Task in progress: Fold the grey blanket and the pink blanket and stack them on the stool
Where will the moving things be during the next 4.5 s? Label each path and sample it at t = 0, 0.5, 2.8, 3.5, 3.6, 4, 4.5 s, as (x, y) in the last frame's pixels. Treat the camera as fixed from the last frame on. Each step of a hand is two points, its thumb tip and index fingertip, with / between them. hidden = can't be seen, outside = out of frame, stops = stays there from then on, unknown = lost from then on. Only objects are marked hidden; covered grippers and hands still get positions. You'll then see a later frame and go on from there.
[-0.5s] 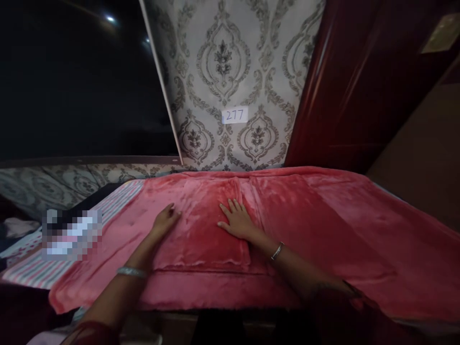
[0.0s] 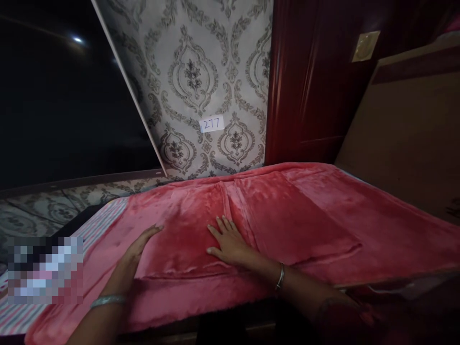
folded pink fleece blanket: (243, 222) (264, 204) (270, 249) (266, 248) (267, 249) (259, 213) (235, 229)
right hand: (206, 252)/(208, 227) (285, 184)/(270, 178) (291, 211)/(286, 207) (306, 213)/(313, 217) (304, 214)/(313, 217) (312, 172)/(315, 165) (310, 249)/(307, 237)

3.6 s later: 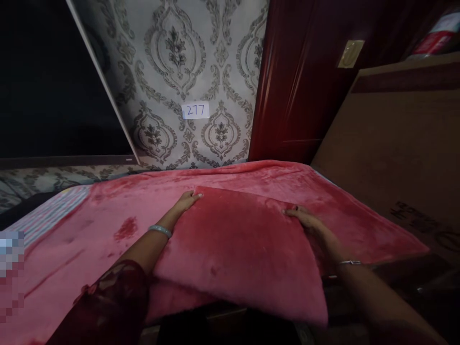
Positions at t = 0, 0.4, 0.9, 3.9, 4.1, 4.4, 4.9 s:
folded pink fleece blanket: (241, 245) (235, 211) (208, 227) (209, 219) stops
left hand: (206, 194)/(200, 196) (178, 159)/(168, 148) (137, 260)/(127, 246) (161, 232)/(152, 217) (161, 238)/(151, 226) (142, 248)/(135, 233) (148, 263)/(169, 237)
right hand: (279, 212)/(286, 214) (290, 171)/(293, 165) (280, 246)/(278, 235) (264, 223)/(267, 210) (265, 227)/(264, 217) (271, 232)/(274, 216) (276, 242)/(254, 218)

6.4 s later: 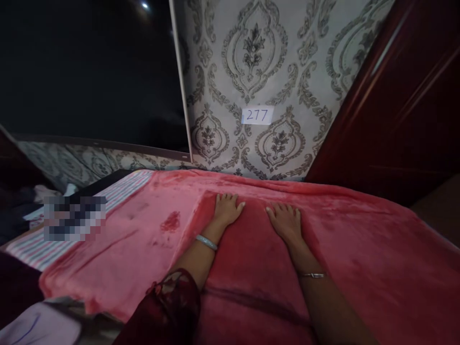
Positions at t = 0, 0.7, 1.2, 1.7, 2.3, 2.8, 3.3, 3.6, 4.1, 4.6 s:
folded pink fleece blanket: (253, 249) (253, 249) (246, 250) (250, 247) (254, 252) (266, 275) (257, 277) (261, 279) (252, 278) (251, 275)
left hand: (243, 202)/(237, 197) (203, 205)/(200, 199) (193, 239)/(189, 217) unknown
right hand: (268, 209)/(271, 205) (287, 213)/(289, 203) (318, 263)/(322, 243) (340, 307)/(344, 265) (343, 300)/(329, 271) (414, 193)/(397, 192) (315, 226)/(310, 223) (318, 232)/(315, 227) (312, 218)/(321, 231) (313, 222)/(316, 230)

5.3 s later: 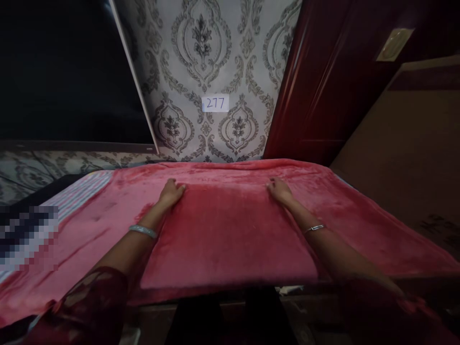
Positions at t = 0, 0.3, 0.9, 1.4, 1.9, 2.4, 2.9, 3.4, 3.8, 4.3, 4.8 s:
folded pink fleece blanket: (227, 233) (227, 234) (227, 234) (226, 235) (223, 214) (225, 201) (224, 219) stops
left hand: (185, 184)/(179, 180) (218, 191)/(213, 183) (193, 189)/(189, 191) (188, 188)/(181, 193) unknown
right hand: (266, 184)/(266, 181) (243, 186)/(246, 188) (257, 189)/(256, 192) (265, 190)/(264, 186) (283, 163)/(282, 159) (302, 220)/(294, 209) (292, 242)/(287, 224) (256, 238)/(254, 219) (271, 232)/(263, 224) (260, 207)/(258, 206) (272, 197)/(273, 201)

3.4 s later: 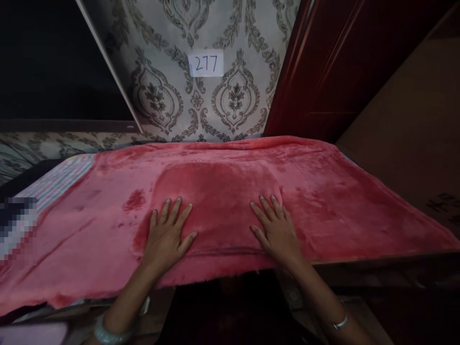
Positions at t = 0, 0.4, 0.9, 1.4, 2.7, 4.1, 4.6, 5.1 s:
folded pink fleece blanket: (216, 208) (216, 208) (216, 208) (216, 208) (216, 208) (216, 212) (217, 210) (240, 248)
left hand: (194, 230)/(191, 206) (206, 231)/(211, 211) (247, 247)/(254, 223) (248, 247)/(255, 222) (196, 241)/(195, 215) (145, 249)/(140, 217) unknown
right hand: (253, 224)/(251, 205) (269, 219)/(261, 210) (258, 191)/(256, 190) (272, 180)/(272, 185) (247, 206)/(242, 191) (286, 240)/(283, 215) (290, 225)/(283, 211) (334, 201)/(328, 200)

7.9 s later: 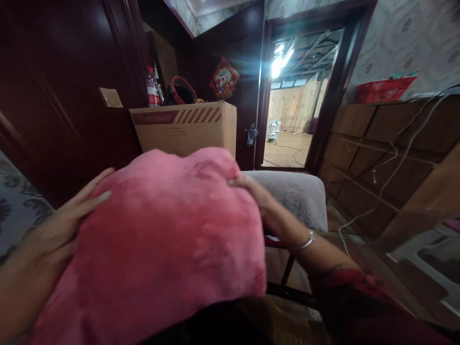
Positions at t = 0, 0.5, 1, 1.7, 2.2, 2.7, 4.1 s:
folded pink fleece blanket: (162, 244) (292, 173) (287, 188) (288, 194) (288, 194) (288, 194) hidden
left hand: (122, 189)/(112, 171) (244, 140)/(241, 135) (245, 161)/(242, 154) (255, 159)/(252, 151) (232, 224)/(241, 211) outside outside

